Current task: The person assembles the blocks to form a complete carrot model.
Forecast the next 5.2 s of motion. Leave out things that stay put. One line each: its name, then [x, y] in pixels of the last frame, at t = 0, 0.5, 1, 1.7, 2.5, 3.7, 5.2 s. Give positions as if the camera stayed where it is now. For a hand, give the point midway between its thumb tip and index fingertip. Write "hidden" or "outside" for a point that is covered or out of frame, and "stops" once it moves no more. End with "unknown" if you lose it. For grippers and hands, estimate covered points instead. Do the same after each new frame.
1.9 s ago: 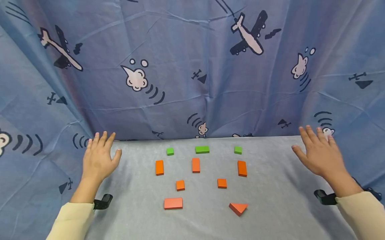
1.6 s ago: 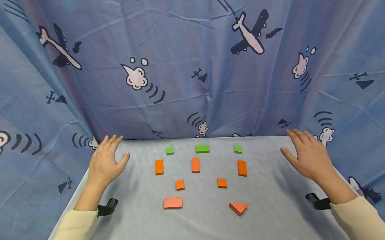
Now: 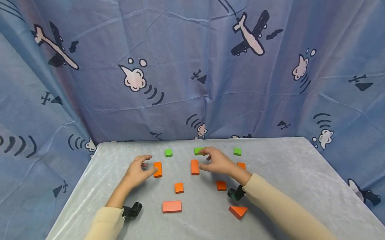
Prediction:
orange rectangular block: [158, 169] [158, 169] [158, 169] [173, 167] [186, 167] stops
left hand: [162, 162] [163, 167] [164, 169] [180, 166] [193, 167] stops
right hand: [205, 160] [201, 166] [202, 166] [202, 167] [202, 166] [213, 159] [245, 171]

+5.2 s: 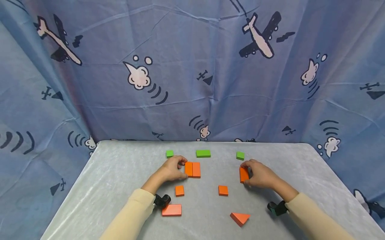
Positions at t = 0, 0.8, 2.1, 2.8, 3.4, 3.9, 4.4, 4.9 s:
orange rectangular block: [244, 175] [217, 170] [204, 170] stops
green rectangular block: [203, 153] [203, 153] [203, 153] [203, 153] [203, 154] [202, 154] [198, 157] [196, 158]
right hand: [248, 176] [222, 169] [208, 169] [209, 155] [211, 153] [210, 154] [206, 157] [205, 159]

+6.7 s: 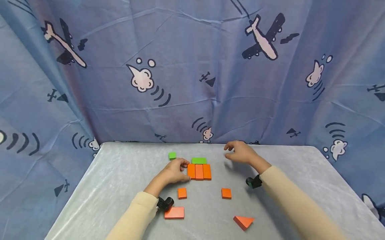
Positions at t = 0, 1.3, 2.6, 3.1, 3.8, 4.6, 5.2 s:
small green square block: hidden [236, 156] [209, 155] stops
left hand: [197, 171] [197, 171] [196, 171] [197, 171] [197, 171] [182, 156] [179, 156]
right hand: [231, 152] [241, 156] [214, 156] [213, 156] [214, 155] [217, 169] [216, 172]

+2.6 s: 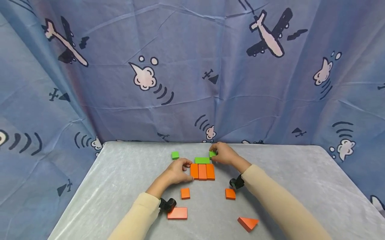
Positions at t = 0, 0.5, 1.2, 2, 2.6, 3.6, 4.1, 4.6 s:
small green square block: [175, 155] [175, 155] [175, 155] [175, 155] [176, 156] [189, 154] [193, 156] [193, 155]
left hand: [200, 171] [200, 171] [200, 171] [185, 156] [182, 156] [196, 154] [200, 156] [199, 156]
right hand: [217, 155] [217, 156] [217, 155] [220, 169] [220, 172] stops

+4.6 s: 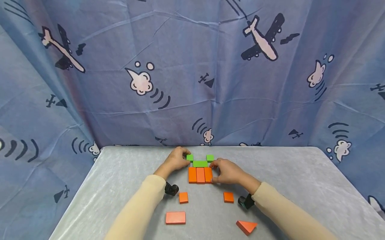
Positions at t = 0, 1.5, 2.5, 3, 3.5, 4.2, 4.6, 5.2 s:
small orange square block: [183, 197] [184, 197] [195, 189] stops
small orange square block: [229, 197] [229, 197] [229, 197] [229, 197] [229, 197] [229, 197] [228, 196] [212, 189]
left hand: [197, 158] [190, 197] [201, 189] stops
right hand: [217, 175] [217, 175] [217, 175] [217, 174] [217, 173] [229, 196] [232, 198] [217, 190]

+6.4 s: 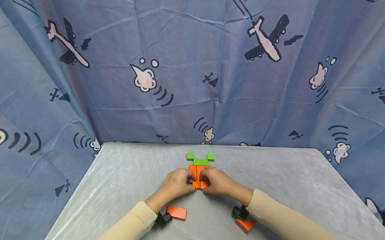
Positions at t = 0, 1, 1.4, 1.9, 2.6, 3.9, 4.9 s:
coral rectangular block: [177, 213] [177, 213] [177, 213] [177, 213] [180, 211] [201, 193] [201, 193]
left hand: [202, 184] [201, 185] [191, 192] [184, 214] [185, 211] [206, 193] [199, 193]
right hand: [209, 185] [210, 185] [215, 179] [216, 172] [217, 172] [216, 172] [234, 188]

